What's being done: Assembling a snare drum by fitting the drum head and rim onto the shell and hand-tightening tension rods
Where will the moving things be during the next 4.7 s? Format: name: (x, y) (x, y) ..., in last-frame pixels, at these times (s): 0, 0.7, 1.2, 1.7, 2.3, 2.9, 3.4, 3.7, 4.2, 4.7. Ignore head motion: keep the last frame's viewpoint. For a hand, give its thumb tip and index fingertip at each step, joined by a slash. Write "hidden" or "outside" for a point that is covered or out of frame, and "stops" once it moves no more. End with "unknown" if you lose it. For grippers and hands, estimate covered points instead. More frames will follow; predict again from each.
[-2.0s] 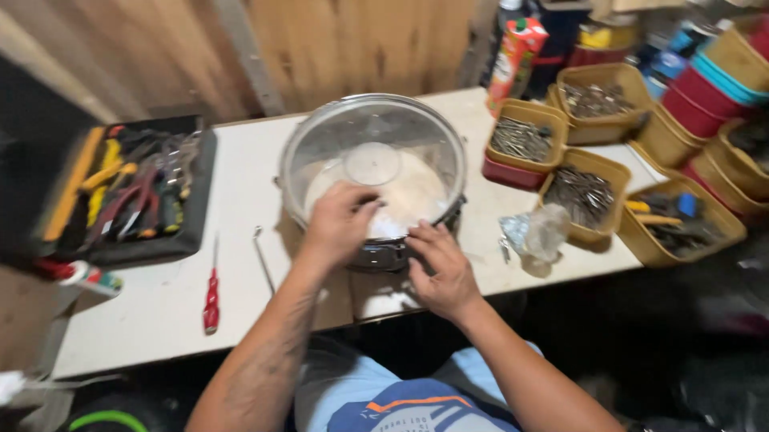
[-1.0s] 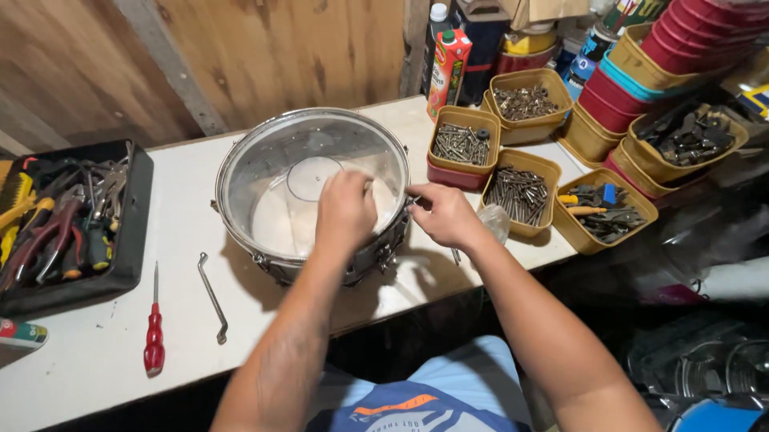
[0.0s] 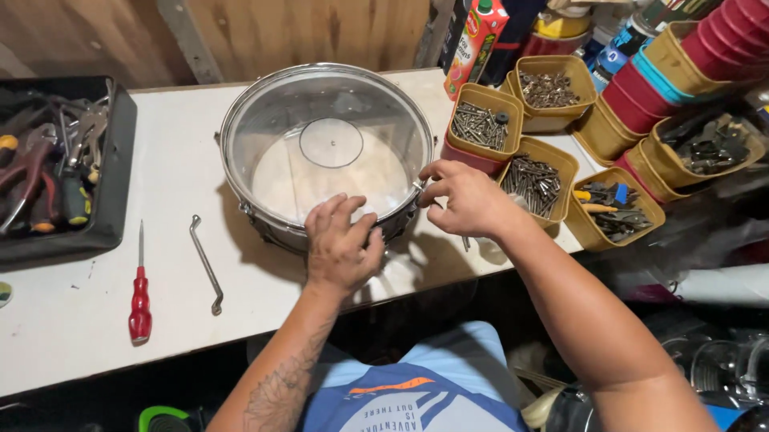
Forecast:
small metal tension rod: (419, 185) (400, 203) hidden hidden hidden hidden hidden hidden hidden hidden
left hand: (379, 229)/(374, 217) (354, 226)/(352, 225) (355, 226)/(351, 224) (355, 228)/(350, 225) (361, 229)/(351, 227) (320, 199)/(307, 215) (320, 201)/(305, 217) (319, 204)/(311, 210) (326, 203)/(317, 201) (318, 205)/(314, 197)
right hand: (433, 208)/(426, 208) (413, 226)/(409, 224) (399, 203)/(394, 197) (394, 223)/(397, 217) (435, 234)/(429, 223) (491, 292)/(488, 299) (544, 350)/(550, 356) (547, 398)/(547, 391) outside outside

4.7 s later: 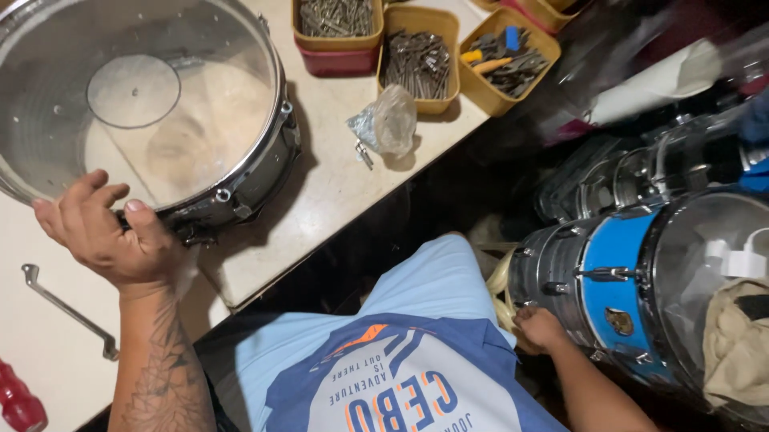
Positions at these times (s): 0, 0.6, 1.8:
left hand: (128, 206)/(126, 196) (120, 216)/(114, 206) (119, 223)/(118, 210)
right hand: (513, 317)/(516, 317) (505, 339)/(510, 347) (512, 316)/(517, 321)

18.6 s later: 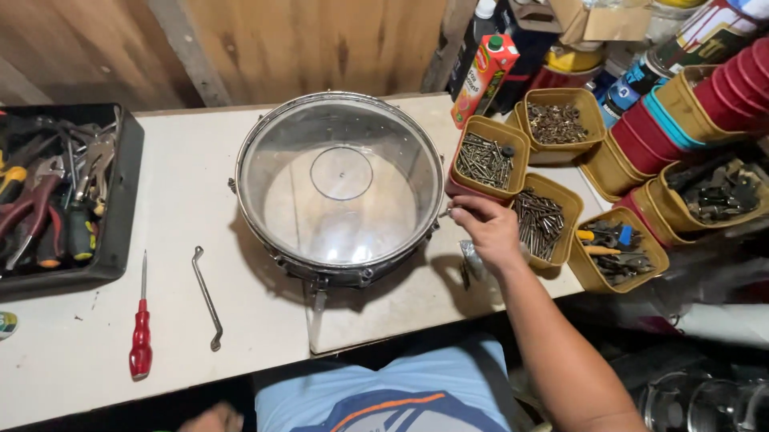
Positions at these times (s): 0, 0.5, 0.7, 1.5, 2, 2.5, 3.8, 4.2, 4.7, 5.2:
left hand: (245, 419)/(236, 412) (395, 257)/(396, 249) (435, 233)/(444, 212) (448, 214)/(440, 221) (445, 222)/(440, 221) (450, 206)/(441, 206) (456, 217)/(431, 213) (468, 233)/(446, 233) (449, 235)/(439, 225) (446, 221)/(435, 213)
right hand: (450, 209)/(456, 195) (441, 218)/(448, 206) (443, 216)/(451, 204) (442, 228)/(450, 217) (429, 236)/(433, 226) (429, 235)/(432, 227) (425, 246)/(430, 233) (426, 246)/(429, 233) (430, 239)/(433, 234) (429, 240)/(431, 241)

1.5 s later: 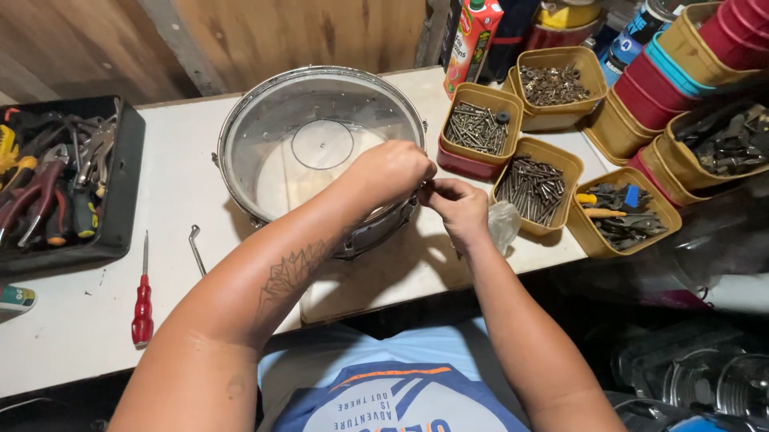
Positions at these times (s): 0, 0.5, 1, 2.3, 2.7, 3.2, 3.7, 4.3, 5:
small metal tension rod: (424, 186) hidden hidden hidden hidden hidden hidden (414, 192) (401, 219)
left hand: (421, 175)/(414, 183) (422, 185)/(416, 184) (428, 170)/(421, 173) (428, 177)/(405, 176) (439, 191)/(420, 195) (425, 197)/(416, 190) (421, 183)/(413, 178) (377, 195)/(379, 185) (257, 243)/(256, 238)
right hand: (420, 193)/(429, 181) (415, 207)/(419, 195) (414, 205)/(416, 196) (408, 214)/(413, 201) (412, 216)/(414, 203) (414, 208)/(417, 203) (410, 207)/(411, 208) (412, 210)/(419, 197) (401, 230)/(402, 223)

